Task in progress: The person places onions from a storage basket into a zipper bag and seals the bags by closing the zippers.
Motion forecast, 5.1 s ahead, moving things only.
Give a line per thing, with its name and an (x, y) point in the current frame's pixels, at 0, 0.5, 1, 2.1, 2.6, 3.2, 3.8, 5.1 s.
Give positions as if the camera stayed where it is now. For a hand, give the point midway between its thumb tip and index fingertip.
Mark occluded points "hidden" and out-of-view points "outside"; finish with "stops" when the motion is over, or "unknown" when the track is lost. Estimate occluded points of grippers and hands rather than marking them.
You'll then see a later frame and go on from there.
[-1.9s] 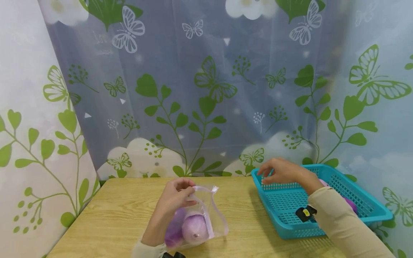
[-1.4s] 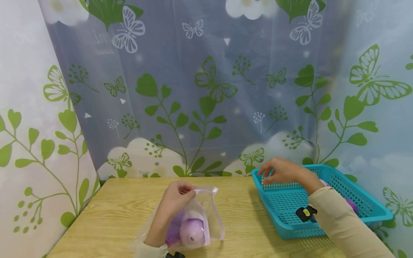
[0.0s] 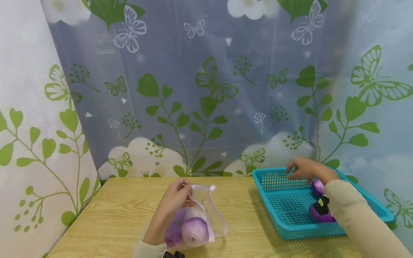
purple onion with pale patch: (318, 188) (318, 188) (319, 190) (303, 194) (298, 189) (277, 177) (243, 186) (218, 202)

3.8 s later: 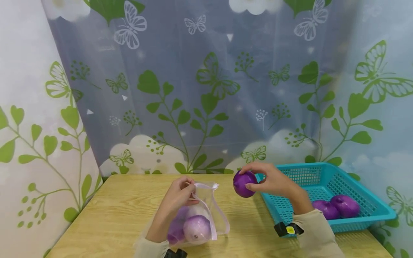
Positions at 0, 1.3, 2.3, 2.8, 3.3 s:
purple onion with pale patch: (245, 184) (219, 199) (210, 200) (204, 201) hidden
right hand: (241, 178) (218, 193) (210, 193) (213, 198) (212, 199)

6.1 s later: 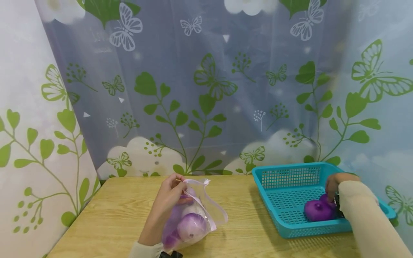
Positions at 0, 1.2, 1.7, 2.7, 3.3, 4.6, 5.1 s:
purple onion: (329, 201) (299, 181) (276, 176) (243, 188) (234, 191) (216, 203) (210, 205)
right hand: (319, 192) (289, 173) (267, 169) (236, 181) (228, 185) (211, 196) (207, 201)

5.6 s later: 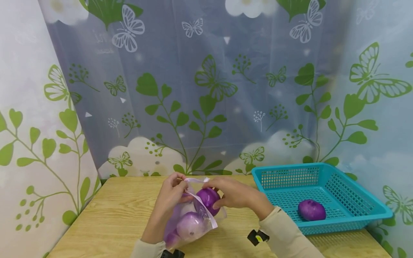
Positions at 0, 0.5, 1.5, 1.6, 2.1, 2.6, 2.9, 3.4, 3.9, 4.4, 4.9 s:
purple onion: (207, 202) (205, 205) (205, 213) (205, 214) (202, 218) stops
purple onion: (311, 211) (311, 211) (311, 211) (311, 211) (311, 211) (311, 211) (311, 211) (311, 211) (310, 211) (304, 206) (299, 209)
right hand: (207, 195) (206, 196) (208, 202) (208, 203) (209, 202) (230, 190) (257, 185) (290, 188) (298, 199) (295, 195) (287, 194)

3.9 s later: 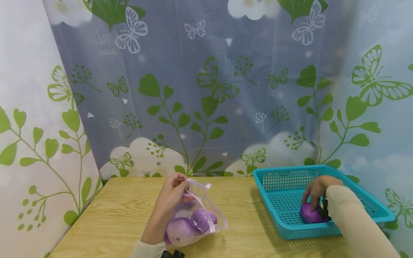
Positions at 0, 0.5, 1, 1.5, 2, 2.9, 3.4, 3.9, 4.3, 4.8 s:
purple onion: (313, 213) (307, 209) (301, 211) (294, 211) (291, 206) (273, 183) (255, 183) (236, 188) (226, 191) (218, 193)
right hand: (300, 201) (296, 197) (289, 196) (281, 198) (279, 194) (262, 178) (245, 179) (230, 184) (221, 189) (213, 190)

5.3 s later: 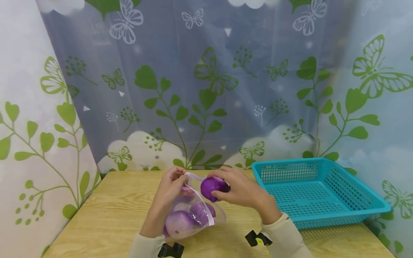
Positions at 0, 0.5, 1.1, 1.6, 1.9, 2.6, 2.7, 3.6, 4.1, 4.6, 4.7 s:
purple onion: (214, 188) (212, 190) (205, 194) (203, 195) (201, 195) (198, 193) (197, 193) (193, 203) hidden hidden hidden
left hand: (189, 174) (190, 174) (192, 174) (192, 172) (192, 173) (192, 172) (192, 172) (193, 172) (194, 170) (181, 164) (179, 164)
right hand: (209, 183) (209, 183) (202, 186) (205, 186) (203, 190) (205, 193) (204, 193) (215, 180) (214, 180) (222, 169) (223, 167)

